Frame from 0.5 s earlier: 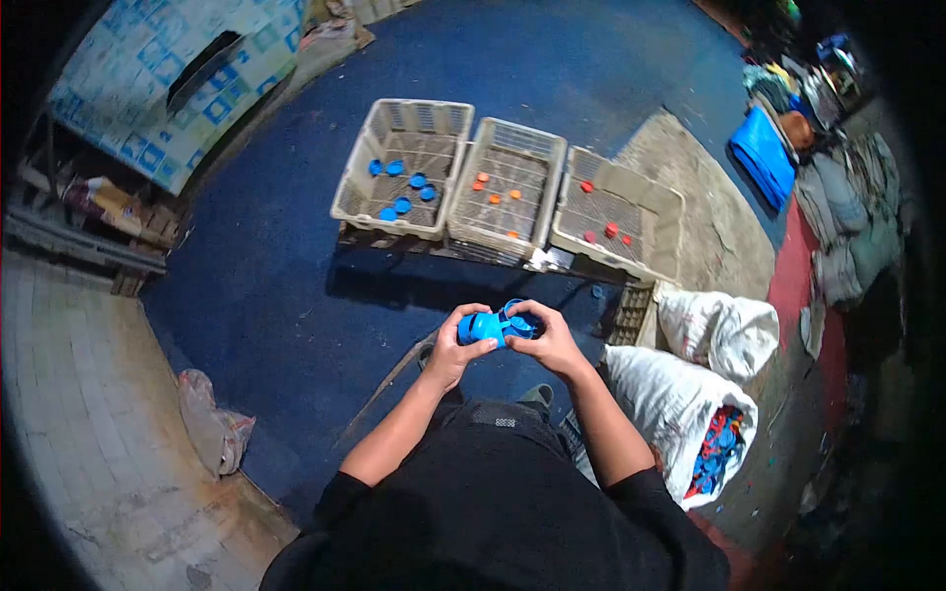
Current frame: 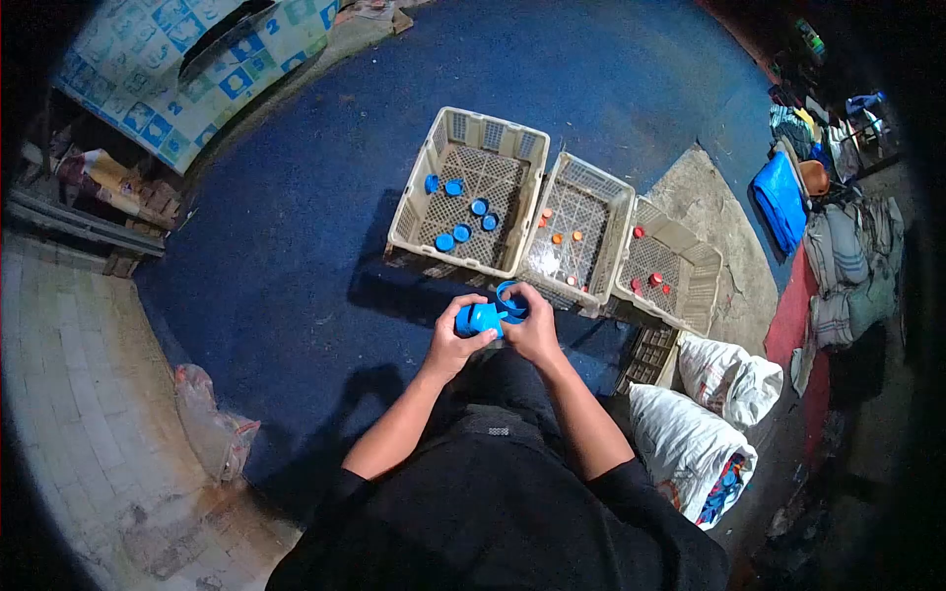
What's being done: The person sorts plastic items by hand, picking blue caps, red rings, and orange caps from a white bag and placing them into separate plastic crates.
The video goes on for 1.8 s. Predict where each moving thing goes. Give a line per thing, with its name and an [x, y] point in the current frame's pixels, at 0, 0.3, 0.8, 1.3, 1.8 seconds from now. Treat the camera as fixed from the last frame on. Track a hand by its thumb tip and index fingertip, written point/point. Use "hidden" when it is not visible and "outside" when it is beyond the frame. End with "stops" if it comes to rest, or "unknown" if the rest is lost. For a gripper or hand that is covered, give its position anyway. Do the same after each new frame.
bunch of blue plastic caps: [477, 321] [464, 249] [467, 204] [462, 204] [455, 180]
bunch of blue plastic caps: [511, 301] [501, 235] [520, 201] [499, 193] [484, 181]
left hand: [496, 336]/[485, 305] [480, 259]/[469, 235] [478, 212]/[467, 191] [466, 200]/[458, 193] [431, 171]/[446, 175]
right hand: [499, 319]/[509, 298] [488, 251]/[499, 231] [498, 214]/[514, 198] [489, 204]/[501, 187] [482, 172]/[489, 178]

